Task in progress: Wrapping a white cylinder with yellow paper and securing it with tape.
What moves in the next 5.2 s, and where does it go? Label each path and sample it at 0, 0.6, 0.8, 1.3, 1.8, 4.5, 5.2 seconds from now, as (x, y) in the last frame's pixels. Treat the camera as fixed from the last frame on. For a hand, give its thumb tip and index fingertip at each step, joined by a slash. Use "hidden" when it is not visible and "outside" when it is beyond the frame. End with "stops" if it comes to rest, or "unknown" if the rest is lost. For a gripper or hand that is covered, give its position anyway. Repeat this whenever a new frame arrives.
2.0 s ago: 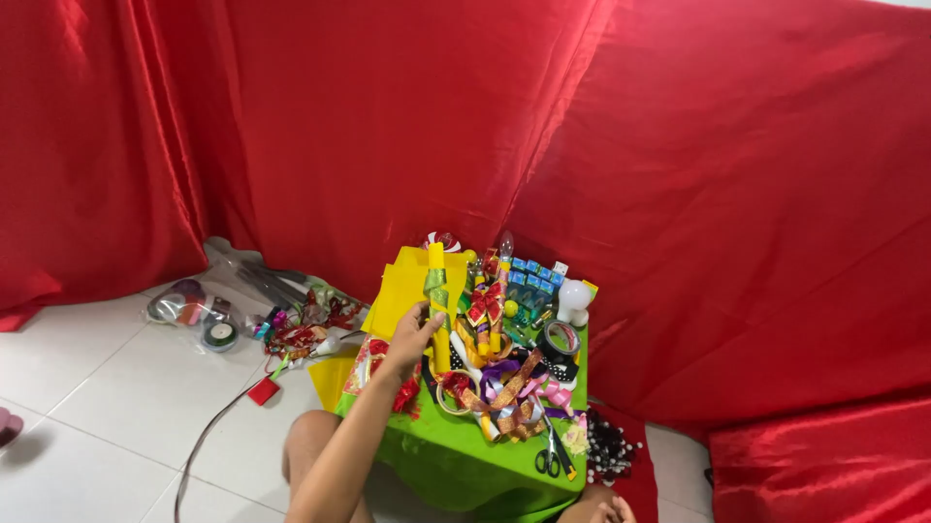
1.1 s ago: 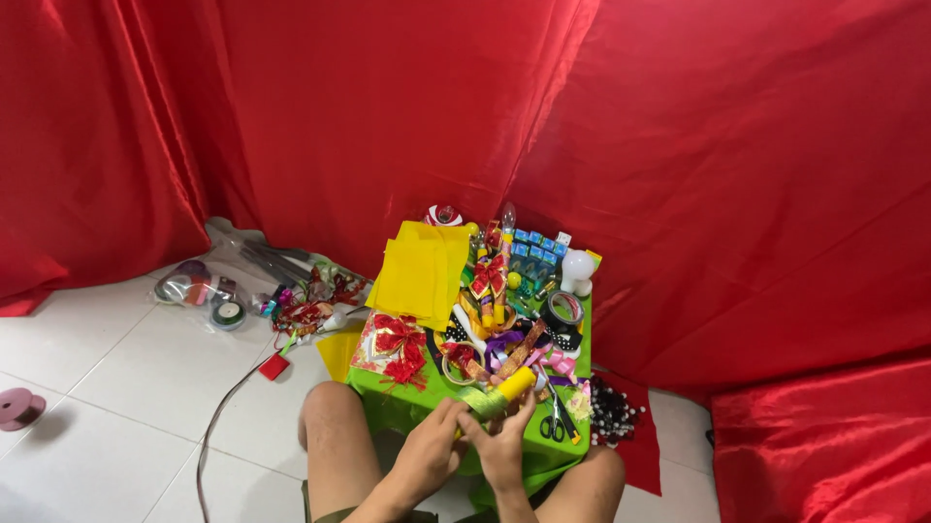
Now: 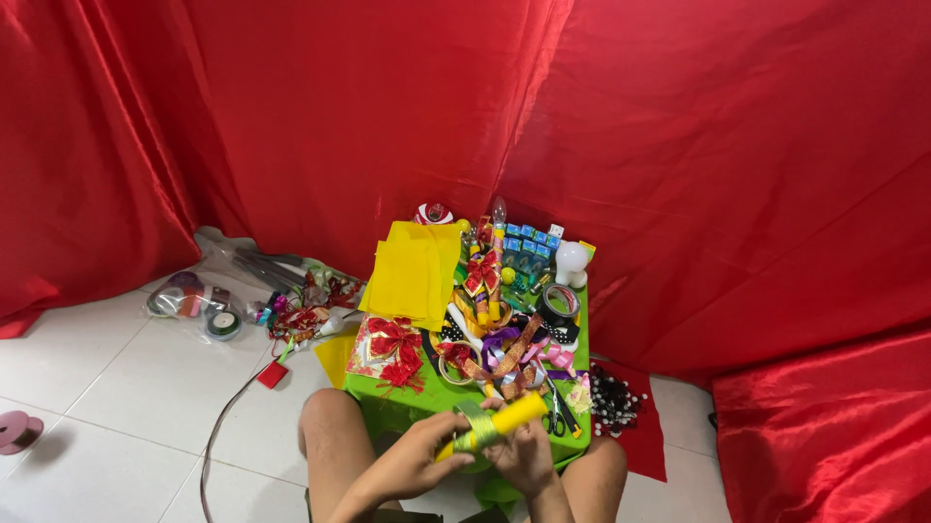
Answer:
yellow paper sheet: (492, 427) (462, 387) (446, 383) (491, 407) (504, 495) (640, 460) (506, 379)
green glitter ribbon: (477, 429) (503, 389) (480, 379) (471, 397) (506, 454) (528, 346) (527, 346)
left hand: (473, 458)/(472, 437) (450, 416)/(449, 390) (447, 398)/(448, 377) (482, 432)/(482, 408) (464, 508)/(479, 481) (532, 346)/(530, 319) (489, 414)/(494, 401)
right hand: (519, 421)/(505, 401) (550, 435)/(525, 398) (533, 409)/(522, 398) (510, 424)/(508, 404) (599, 407)/(538, 405) (658, 463)/(648, 454) (502, 395)/(504, 380)

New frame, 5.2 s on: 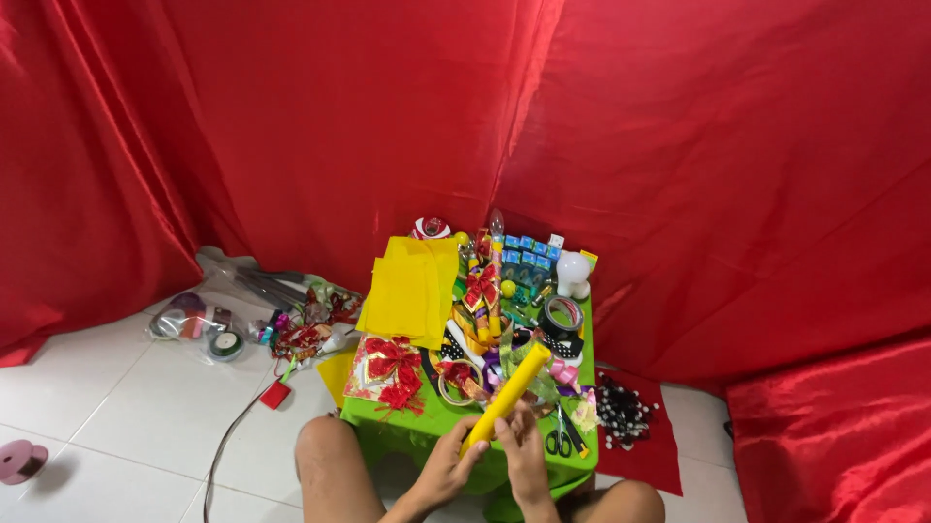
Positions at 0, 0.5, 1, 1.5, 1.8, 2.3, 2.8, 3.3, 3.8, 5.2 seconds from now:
yellow paper sheet: (503, 402) (494, 440) (484, 456) (484, 449) (492, 438) (480, 433) (466, 428) (466, 426) (463, 427) (472, 429)
left hand: (486, 440)/(491, 425) (461, 462)/(466, 441) (439, 461)/(450, 440) (443, 453)/(456, 433) (441, 437)/(439, 400) (441, 416)/(443, 406) (426, 419)/(427, 398) (417, 406)/(425, 401) (413, 408)/(420, 394) (437, 405)/(439, 395)
right hand: (500, 419)/(502, 403) (542, 443)/(551, 418) (543, 478)/(543, 456) (541, 466)/(538, 455) (555, 466)/(552, 454) (539, 467)/(548, 462) (539, 459)/(536, 456) (538, 461)/(542, 463) (556, 460)/(529, 457) (546, 455)/(552, 444)

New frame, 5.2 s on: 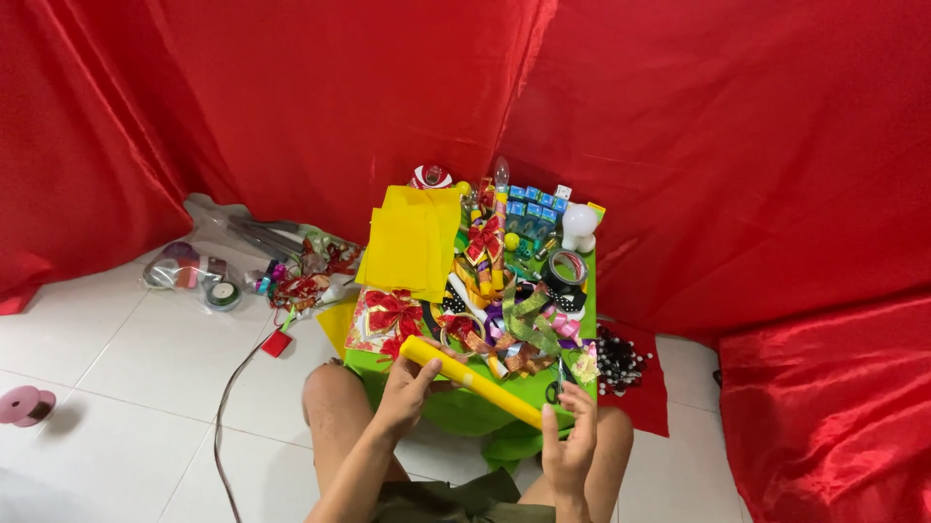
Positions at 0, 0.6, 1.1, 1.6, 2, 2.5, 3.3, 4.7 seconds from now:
yellow paper sheet: (474, 382) (499, 388) (495, 380) (496, 379) (493, 397) (481, 381) (489, 391) (485, 389)
left hand: (439, 358)/(441, 349) (480, 379)/(478, 372) (485, 382)/(488, 379) (484, 380)/(487, 382) (472, 377)/(483, 361) (471, 384)/(475, 365) (479, 411)/(480, 400) (479, 395)/(477, 378)
right hand: (547, 407)/(554, 397) (496, 409)/(501, 384) (491, 411)/(502, 383) (492, 410)/(501, 381) (501, 417)/(489, 393) (495, 408)/(499, 396) (495, 405)/(498, 398) (503, 399)/(503, 394)

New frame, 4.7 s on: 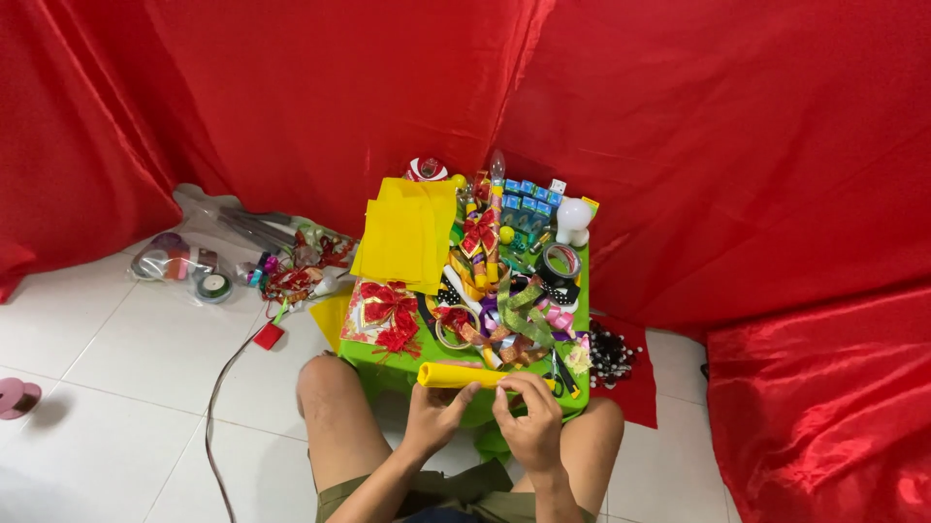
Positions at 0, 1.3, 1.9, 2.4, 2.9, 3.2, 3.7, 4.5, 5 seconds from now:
yellow paper sheet: (483, 379) (460, 399) (451, 411) (455, 400) (454, 406) (463, 416) (472, 407) (462, 416) (457, 426)
left hand: (477, 385)/(475, 368) (448, 380)/(440, 358) (441, 393)/(433, 374) (439, 380)/(427, 356) (447, 378)/(438, 356) (460, 395)/(459, 376) (455, 393)/(460, 389) (433, 372)/(437, 370) (425, 370)/(427, 378)
right hand: (501, 389)/(501, 385) (576, 367)/(576, 365) (582, 356)/(595, 356) (574, 350)/(582, 342) (462, 433)/(461, 411) (462, 427)/(467, 422) (469, 430)/(475, 413) (472, 432)/(467, 418) (463, 432)/(470, 420)

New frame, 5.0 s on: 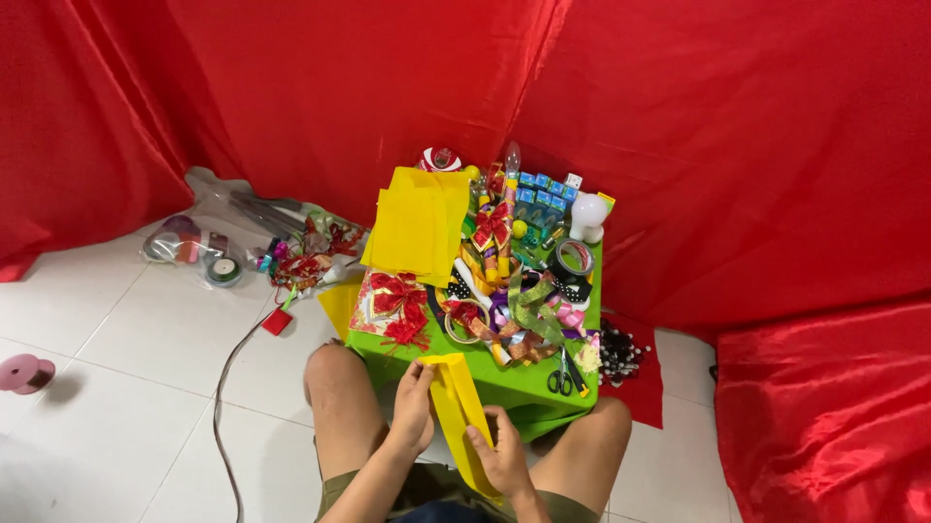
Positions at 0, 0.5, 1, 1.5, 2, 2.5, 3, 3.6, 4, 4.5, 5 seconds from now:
yellow paper sheet: (463, 421) (469, 425) (465, 435) (462, 438) (457, 429) (471, 354) (443, 328) (448, 397) (444, 413) (468, 408) (462, 405)
white plastic tube: hidden hidden hidden (490, 433) (501, 428) (573, 402) (618, 406) (544, 403) (540, 385) (515, 407) (517, 419)
left hand: (431, 363)/(433, 372) (459, 396)/(461, 406) (443, 382)/(437, 414) (437, 380)/(453, 395) (438, 357)/(457, 370) (418, 295)/(433, 301) (374, 291)/(371, 290) (394, 329)/(416, 321) (389, 343)/(411, 339) (470, 406)/(464, 409) (453, 398)/(460, 396)
right hand: (469, 427)/(476, 416) (489, 413)/(485, 398) (473, 427)/(481, 413) (478, 430)/(485, 415) (491, 419)/(493, 403) (583, 398)/(573, 388) (620, 405)/(617, 396) (518, 399)/(528, 401) (510, 382)/(526, 386) (476, 418)/(495, 425) (484, 418)/(497, 431)

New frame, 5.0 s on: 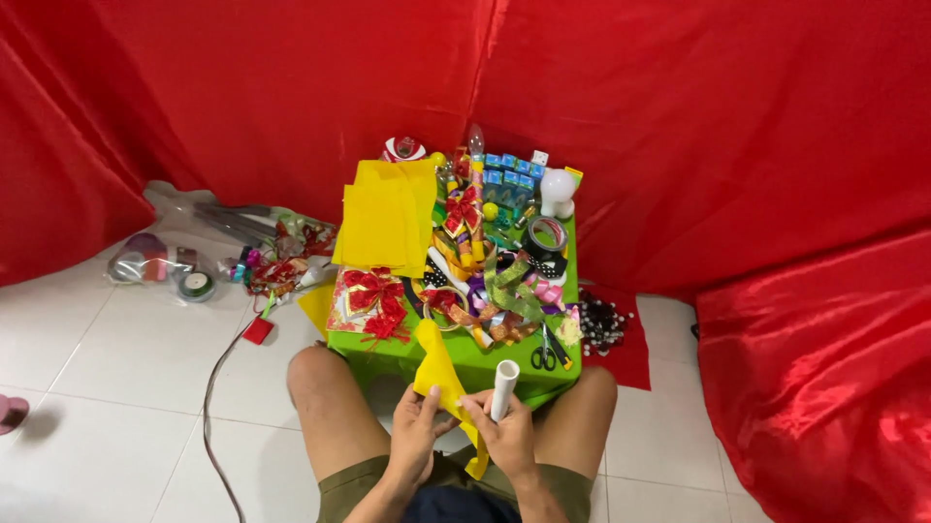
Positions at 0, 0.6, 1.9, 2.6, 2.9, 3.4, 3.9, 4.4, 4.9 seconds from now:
yellow paper sheet: (445, 392) (418, 385) (407, 335) (410, 364) (407, 366) (432, 366) (437, 374) (439, 375) (412, 354)
white plastic tube: (500, 400) (572, 341) (477, 417) (466, 428) (501, 405) (491, 426) (477, 435) (483, 435) (567, 370)
left hand: (435, 386)/(443, 384) (407, 382)/(409, 374) (390, 341)/(388, 328) (434, 385)/(429, 398) (432, 392)/(437, 387) (454, 384)/(460, 381) (460, 382)/(465, 399) (469, 388)/(471, 406) (434, 366)/(433, 355)
right hand: (467, 403)/(481, 414) (571, 338)/(571, 332) (450, 409)/(475, 407) (453, 414)/(460, 422) (467, 406)/(486, 415) (458, 412)/(483, 420) (462, 404)/(482, 418) (474, 402)/(488, 418) (537, 364)/(549, 380)

